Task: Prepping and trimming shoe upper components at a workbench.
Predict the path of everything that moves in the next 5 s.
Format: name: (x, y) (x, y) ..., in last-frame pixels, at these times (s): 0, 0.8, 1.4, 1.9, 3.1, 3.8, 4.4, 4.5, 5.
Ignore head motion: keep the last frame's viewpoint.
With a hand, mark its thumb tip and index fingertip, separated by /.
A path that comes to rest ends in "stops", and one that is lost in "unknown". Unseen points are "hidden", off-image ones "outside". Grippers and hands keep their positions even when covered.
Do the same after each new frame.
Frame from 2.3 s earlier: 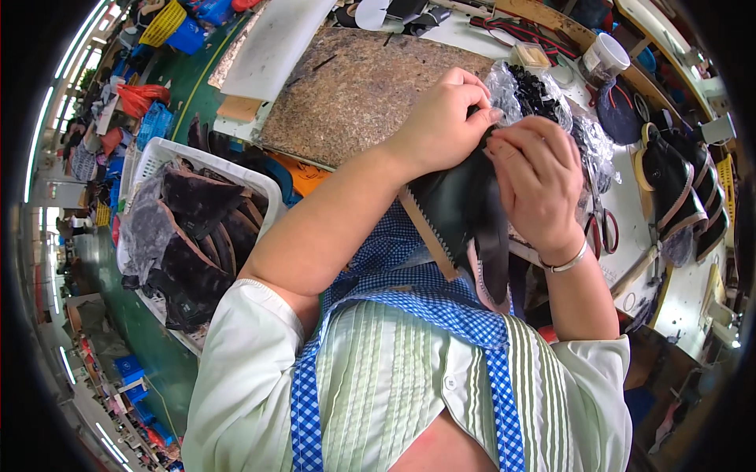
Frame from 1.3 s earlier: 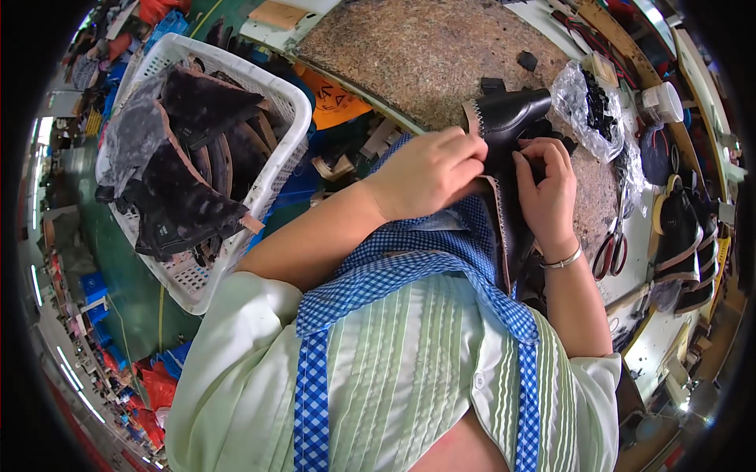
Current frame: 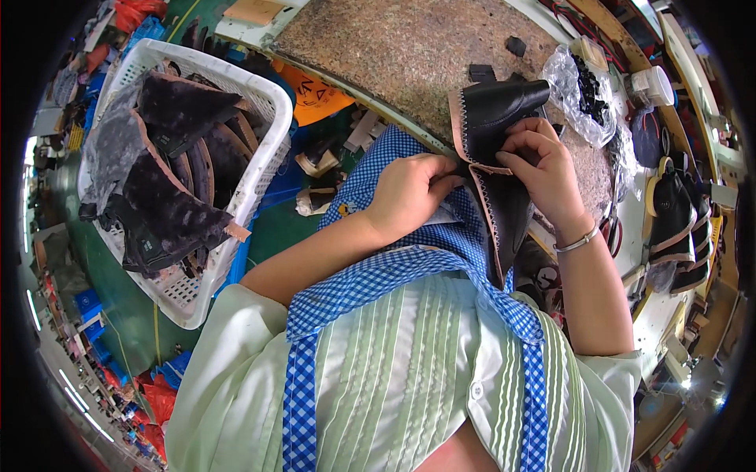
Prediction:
black leather boot upper with fur lining: (499, 153) (487, 151) (490, 146) (497, 143) (538, 164) (540, 166) (503, 170) (490, 174) (514, 208)
left hand: (458, 185)/(454, 174) (447, 184)/(437, 180) (447, 187)/(435, 183) (456, 184)/(461, 176) (487, 193)/(509, 184) (511, 215)/(524, 207) (452, 224)/(478, 197) (426, 234)/(456, 223) (504, 166)/(513, 132)
right hand: (502, 160)/(505, 154) (475, 184)/(478, 171) (475, 185)/(475, 171) (518, 145)/(519, 139) (536, 207)/(550, 181) (544, 215)/(558, 200) (574, 147)/(564, 121) (556, 156)/(546, 150) (546, 179)/(547, 159)

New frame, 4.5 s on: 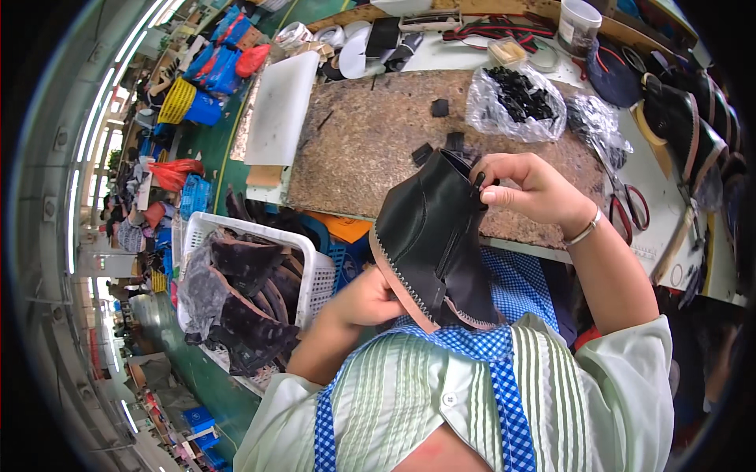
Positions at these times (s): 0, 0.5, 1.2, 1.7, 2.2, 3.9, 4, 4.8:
black leather boot upper with fur lining: (435, 242) (431, 267) (440, 269) (417, 247) (423, 248) (446, 223) (440, 242) (455, 258)
red-handled scissors: (621, 192) (621, 192) (621, 192) (621, 192) (621, 192) (621, 192) (621, 192) (642, 185)
left hand: (413, 304)/(432, 287) (409, 242)/(398, 218) (410, 222)/(412, 216) (384, 183)/(385, 171) (383, 181)/(382, 171) (397, 290)/(412, 277) (400, 228)/(413, 209) (444, 224)/(455, 214)
right hand: (478, 195)/(476, 193) (455, 229)/(452, 211) (451, 212)/(456, 198) (458, 177)/(430, 149) (453, 172)/(429, 145) (465, 203)/(471, 155) (463, 210)/(470, 166) (640, 208)/(652, 191)

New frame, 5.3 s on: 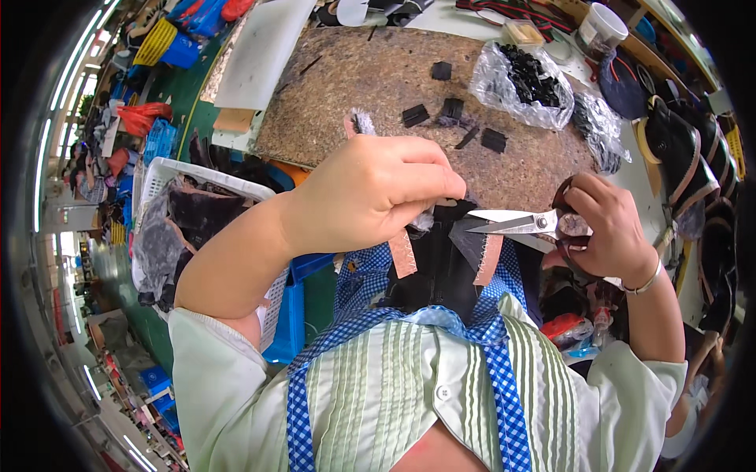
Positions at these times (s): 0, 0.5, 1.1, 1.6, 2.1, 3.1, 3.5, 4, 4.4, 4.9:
black leather boot upper with fur lining: (439, 260) (442, 262) (431, 240) (356, 147) outside outside stops
black leather boot upper with fur lining: (159, 254) (159, 254) (159, 254) (159, 254) (159, 254) (446, 194) (453, 165) (410, 156) (421, 164) (450, 161)
red-handled scissors: (541, 223) (529, 222) (550, 164) (561, 163) (572, 163) stops
small black zipper slider: hidden hidden hidden hidden hidden hidden hidden (492, 156) (495, 149) (474, 159)
left hand: (428, 197)/(460, 194) (433, 193)/(468, 195) (439, 175)/(450, 158) (241, 219)/(253, 224) (188, 262)/(169, 260) (363, 157)/(392, 129) (394, 110)/(401, 76) (456, 156)/(468, 137) (352, 223)/(351, 206) (402, 195)/(418, 176)
right hand: (551, 256)/(565, 205) (530, 272)/(542, 218) (564, 186)/(568, 155) (503, 154)/(480, 95) outside (518, 108)/(517, 94) (578, 82)/(573, 65) (492, 166)/(495, 153) (507, 159)/(499, 144) (480, 167)/(476, 155)

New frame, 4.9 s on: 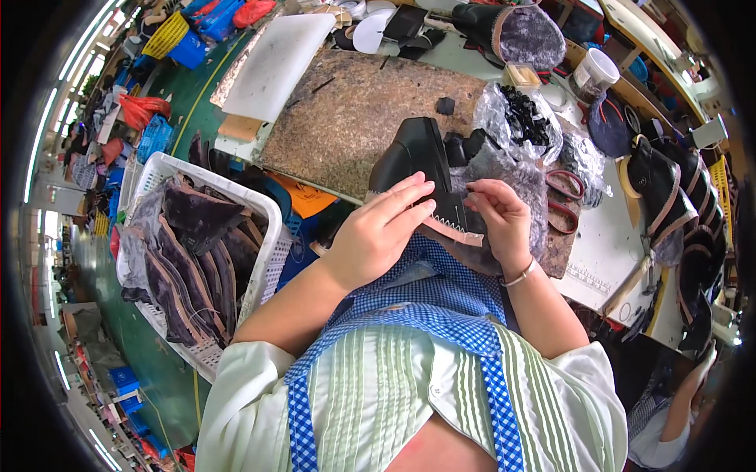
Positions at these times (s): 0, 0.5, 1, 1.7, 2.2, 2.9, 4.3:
black leather boot upper with fur lining: (449, 189) (448, 192) (439, 183) (428, 168) (439, 175) (451, 175) (437, 171)
small black zipper slider: (470, 189) hidden hidden (435, 193) (418, 211) (416, 225) hidden
left hand: (405, 216)/(423, 199) (414, 222)/(423, 205) (372, 202)/(365, 209) (408, 202)/(419, 197) (402, 221)/(408, 218) (413, 222)/(422, 219) (427, 199)/(436, 197)
right hand: (474, 196)/(472, 185) (472, 212)/(467, 206) (421, 217)/(419, 214) (437, 203)/(441, 184) (423, 216)/(428, 195) (447, 212)/(458, 190) (432, 240)/(433, 226)

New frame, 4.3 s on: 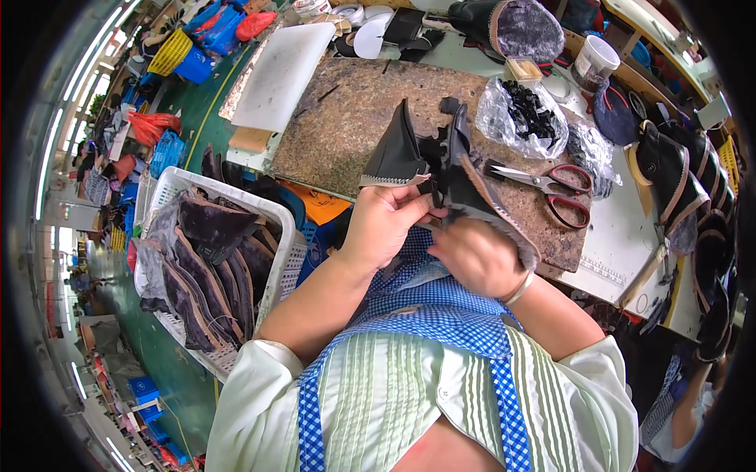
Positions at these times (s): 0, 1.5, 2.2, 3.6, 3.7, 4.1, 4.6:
black leather boot upper with fur lining: (443, 171) (453, 167) (464, 207) (420, 260) (414, 262) (422, 264) (418, 258)
small black zipper slider: hidden hidden hidden (438, 186) (435, 190) (426, 209) (420, 203)
left hand: (433, 200)/(442, 197) (439, 208)/(441, 198) (447, 254)/(455, 250) (420, 221)/(401, 196) (420, 220)/(399, 193) (401, 229)/(386, 191) (377, 210)/(378, 192)
right hand: (440, 241)/(440, 226) (453, 207)/(451, 197) (486, 141)/(493, 133) (452, 212)/(453, 199) (448, 215)/(449, 202) (450, 211)/(419, 178) (443, 204)/(442, 190)

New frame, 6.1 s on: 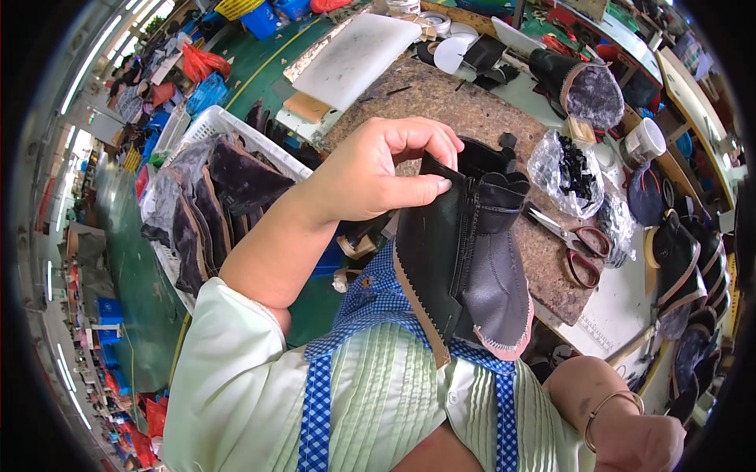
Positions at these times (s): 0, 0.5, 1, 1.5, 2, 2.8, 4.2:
black leather boot upper with fur lining: (463, 250) (461, 258) (460, 265) (468, 271) (471, 280) (473, 287) (490, 280)
small black zipper slider: (471, 189) (477, 193) (485, 211) (491, 215) (495, 216) (494, 247) (516, 216)
left hand: (438, 191)/(445, 175) (443, 195)/(449, 180) (450, 210)/(455, 196) (467, 212)/(464, 202) (476, 217)/(473, 211) (487, 223)/(475, 226) (491, 223)/(481, 206)

